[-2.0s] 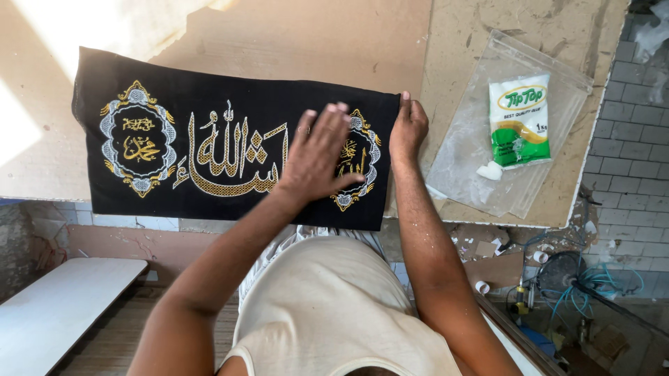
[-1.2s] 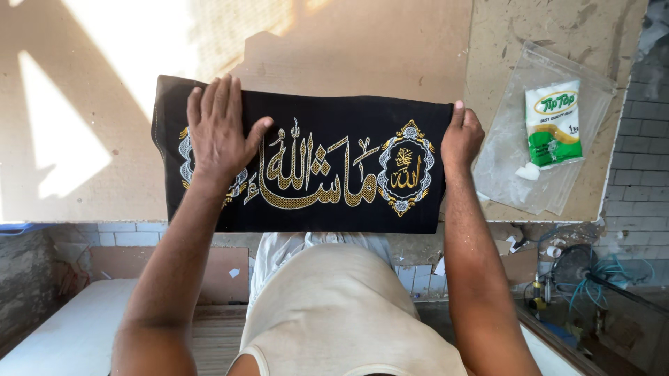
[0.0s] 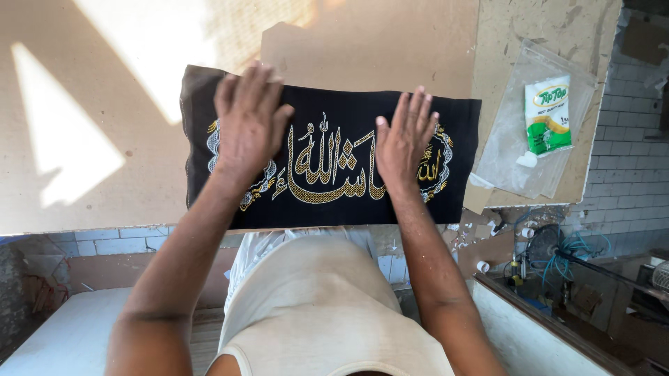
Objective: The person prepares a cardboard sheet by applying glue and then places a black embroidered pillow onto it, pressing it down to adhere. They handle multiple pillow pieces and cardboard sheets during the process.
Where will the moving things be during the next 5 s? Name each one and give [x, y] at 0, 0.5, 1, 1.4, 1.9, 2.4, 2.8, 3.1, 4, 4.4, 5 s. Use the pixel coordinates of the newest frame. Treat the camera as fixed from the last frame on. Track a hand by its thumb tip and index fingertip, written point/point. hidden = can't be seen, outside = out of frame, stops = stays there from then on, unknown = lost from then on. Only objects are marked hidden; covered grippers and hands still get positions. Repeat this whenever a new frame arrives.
black embroidered fabric panel: [326, 155] [326, 153] [328, 154] [328, 154] [326, 153] [328, 151] [329, 159] [325, 154] [327, 194] [317, 197] [292, 189]
left hand: [284, 107]/[271, 81] [254, 105]/[212, 65] [304, 89]/[296, 79] [306, 94]/[305, 83] [303, 96]/[297, 80] [308, 109]/[299, 80] [260, 113]/[202, 63] [294, 143]/[251, 97] [221, 236]/[158, 245] [211, 246]/[212, 256] [213, 228]/[218, 238]
right hand: [371, 117]/[401, 90] [407, 123]/[448, 94] [342, 87]/[347, 88] [340, 100]/[348, 95] [340, 99]/[347, 91] [307, 130]/[328, 82] [428, 115]/[474, 95] [388, 131]/[432, 107] [415, 208]/[458, 189] [350, 200]/[372, 159] [197, 161]/[176, 120]

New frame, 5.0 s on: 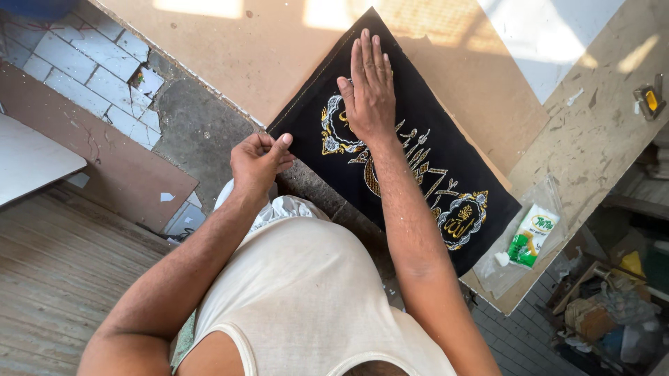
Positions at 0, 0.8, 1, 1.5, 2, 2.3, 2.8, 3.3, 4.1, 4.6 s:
black embroidered fabric panel: [395, 151] [404, 148] [411, 152] [419, 172] [428, 182] [493, 99] outside outside hidden hidden
large brown cardboard sheet: [491, 167] [491, 167] [491, 167] [491, 167] [491, 167] [491, 167] [491, 167] [499, 176] [479, 214] [496, 226]
small cardboard glue spreader: [461, 262] [461, 262] [461, 262] [461, 262] [461, 262] [461, 262] [461, 262] [461, 262] [493, 303] [499, 266]
left hand: [287, 136]/[280, 148] [285, 138]/[280, 144] [283, 138]/[276, 142] [281, 134]/[277, 143] [383, 209]/[370, 200] [439, 121]/[424, 123] outside [459, 144]/[445, 120] [464, 137]/[438, 133] [468, 144]/[472, 135]
right hand: [335, 72]/[353, 29] [330, 79]/[385, 22] [374, 152]/[423, 116] [483, 228]/[513, 230] [476, 311]/[478, 303] [467, 322]/[464, 315] [437, 321]/[437, 323] [473, 287]/[460, 283] [495, 306]/[498, 303] [495, 277]/[508, 271]

